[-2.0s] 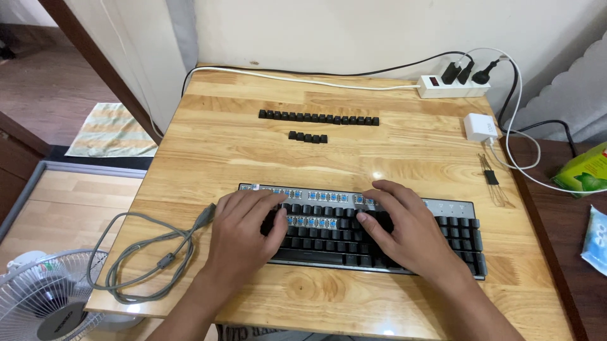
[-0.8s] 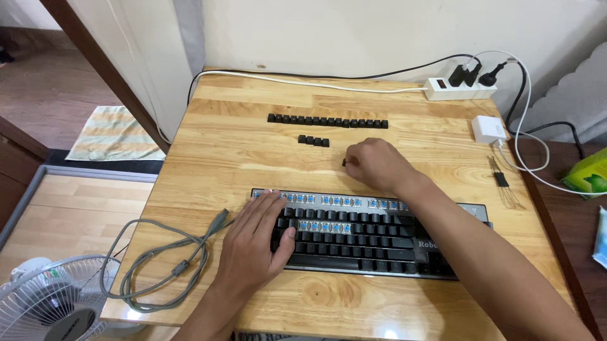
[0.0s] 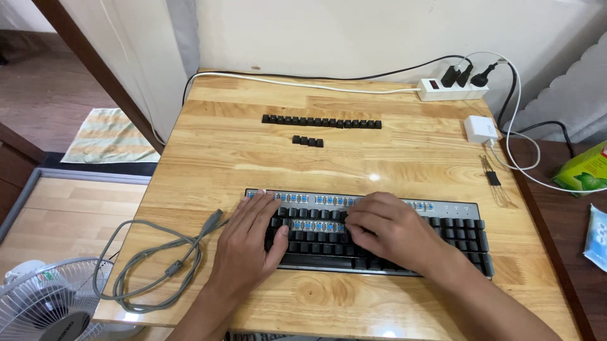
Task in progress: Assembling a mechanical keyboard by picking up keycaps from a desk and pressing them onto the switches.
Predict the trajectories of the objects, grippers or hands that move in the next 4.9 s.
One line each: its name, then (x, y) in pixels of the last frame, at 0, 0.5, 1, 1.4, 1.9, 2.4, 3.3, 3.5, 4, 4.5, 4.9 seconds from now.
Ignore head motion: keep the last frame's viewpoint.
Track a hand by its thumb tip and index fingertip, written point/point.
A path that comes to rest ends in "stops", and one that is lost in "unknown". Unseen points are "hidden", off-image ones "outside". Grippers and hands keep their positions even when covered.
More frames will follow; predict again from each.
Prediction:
black keycap: (296, 139) (296, 139) (296, 139) (296, 139) (296, 139) (296, 139) (296, 139) (296, 139) (292, 136) (289, 193) (298, 224)
left hand: (282, 226)/(281, 202) (281, 226)/(280, 204) (282, 226)/(281, 202) (281, 227)/(280, 203) (282, 227)/(281, 203) (286, 229)/(283, 205) (289, 150)/(287, 139) (291, 144)/(291, 125) (290, 140)/(289, 134) (284, 203)/(285, 189) (297, 227)/(300, 217)
right hand: (346, 228)/(346, 222) (344, 237)/(339, 228) (342, 238)/(339, 229) (343, 235)/(342, 228) (343, 235)/(341, 229) (348, 228)/(343, 221) (354, 228)/(344, 221) (360, 226)/(349, 218) (360, 226)/(351, 220) (357, 230)/(350, 223) (355, 232)/(348, 225)

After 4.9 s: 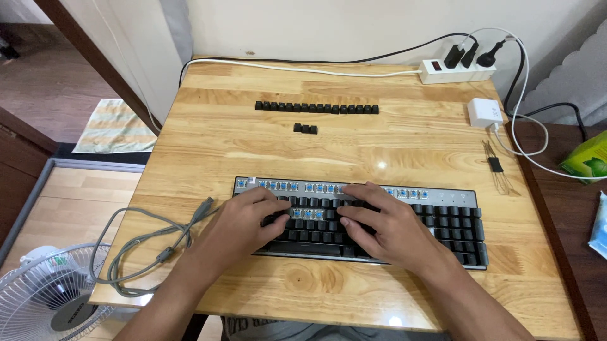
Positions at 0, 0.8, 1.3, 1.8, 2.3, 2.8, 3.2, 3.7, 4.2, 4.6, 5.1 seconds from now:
left hand: (287, 214)/(291, 204) (285, 227)/(289, 214) (291, 212)/(289, 215) (291, 214)/(293, 207) (287, 215)/(290, 210) (286, 224)/(288, 216) (284, 228)/(287, 213) (292, 236)/(289, 215) (303, 248)/(289, 216) (282, 235)/(276, 206) (290, 240)/(287, 212)

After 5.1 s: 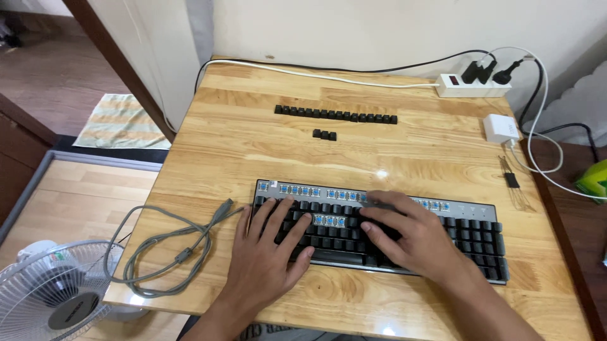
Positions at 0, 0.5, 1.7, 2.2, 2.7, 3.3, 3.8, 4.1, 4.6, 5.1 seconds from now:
black keycap: (333, 136) (333, 136) (344, 210) (340, 223) stops
right hand: (367, 226)/(361, 212) (347, 147)/(340, 139) (349, 217)/(346, 211) (343, 229)/(342, 221) (338, 233)/(338, 223) (335, 233)/(339, 224) (337, 236)/(341, 220) (335, 238)/(342, 223) (343, 234)/(347, 218) (340, 244)/(342, 223)

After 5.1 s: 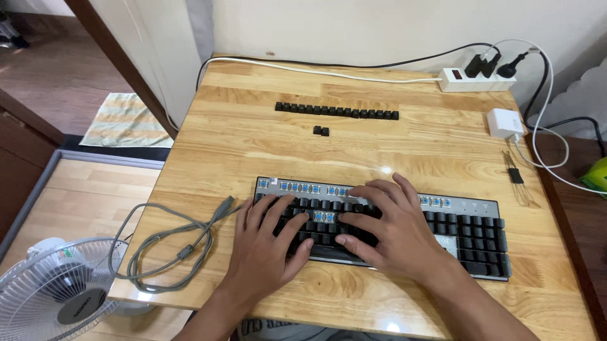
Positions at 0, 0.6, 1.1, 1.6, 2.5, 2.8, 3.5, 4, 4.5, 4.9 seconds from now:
black keycap: (317, 131) (317, 131) (314, 129) (305, 145) (315, 215) (317, 216) (315, 216) (313, 216) (319, 216) (319, 216)
left hand: (310, 238)/(304, 217) (314, 162)/(311, 147) (309, 133)/(311, 120) (308, 149)/(304, 141) (315, 218)/(317, 210) (318, 219)/(317, 208) (312, 222)/(316, 215) (312, 224)/(314, 216) (320, 235)/(319, 215) (324, 235)/(319, 217)
right hand: (339, 240)/(341, 218) (356, 224)/(355, 204) (366, 217)/(365, 196) (363, 218)/(363, 197) (359, 217)/(358, 197) (342, 238)/(341, 216) (322, 242)/(325, 217) (322, 238)/(324, 216) (343, 229)/(341, 203) (362, 212)/(360, 191)

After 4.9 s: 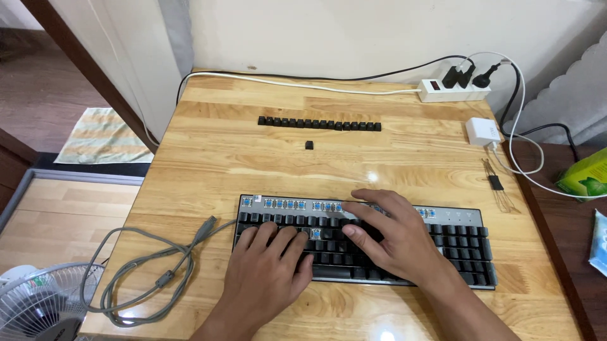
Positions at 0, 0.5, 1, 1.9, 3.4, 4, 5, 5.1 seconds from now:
black keycap: (309, 145) (309, 145) (309, 145) (309, 145) (314, 231) (312, 233) (321, 245) (321, 245)
left hand: (311, 253)/(305, 234) (308, 251)/(304, 234) (306, 248)/(302, 234) (281, 232)/(280, 217) (285, 234)/(285, 220) (284, 234)/(285, 220) (319, 264)/(310, 238) (320, 266)/(312, 236)
right hand: (348, 227)/(345, 206) (351, 226)/(349, 203) (352, 222)/(349, 202) (325, 158)/(316, 141) (320, 236)/(316, 232) (312, 245)/(314, 238) (329, 235)/(322, 228) (340, 221)/(333, 216)

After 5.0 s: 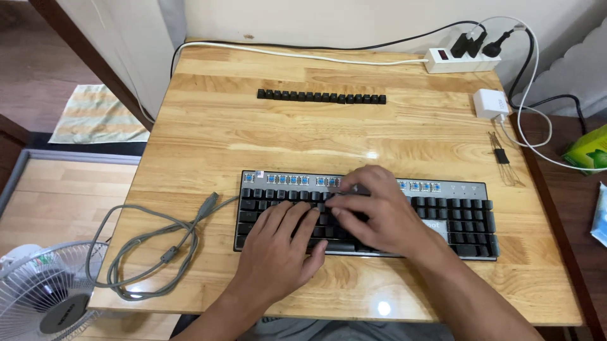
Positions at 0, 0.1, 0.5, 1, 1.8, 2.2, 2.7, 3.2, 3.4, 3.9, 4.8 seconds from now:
black keycap: (382, 99) (382, 99) (382, 99) (382, 99) (382, 99) (382, 99) (382, 99) (381, 100) (383, 106) (412, 134) (438, 185)
left hand: (324, 238)/(314, 212) (325, 240)/(317, 211) (332, 244)/(322, 207) (337, 247)/(322, 211) (335, 247)/(323, 212) (335, 247)/(323, 210) (332, 241)/(323, 209) stops
right hand: (334, 210)/(326, 203) (345, 195)/(338, 190) (361, 182)/(358, 173) (391, 163)/(387, 156) (406, 156)/(405, 148) (434, 146)/(433, 139) (405, 120)/(407, 109) (387, 105)/(384, 92) (388, 106)/(387, 105) (415, 140)/(416, 133) (442, 194)/(438, 183)

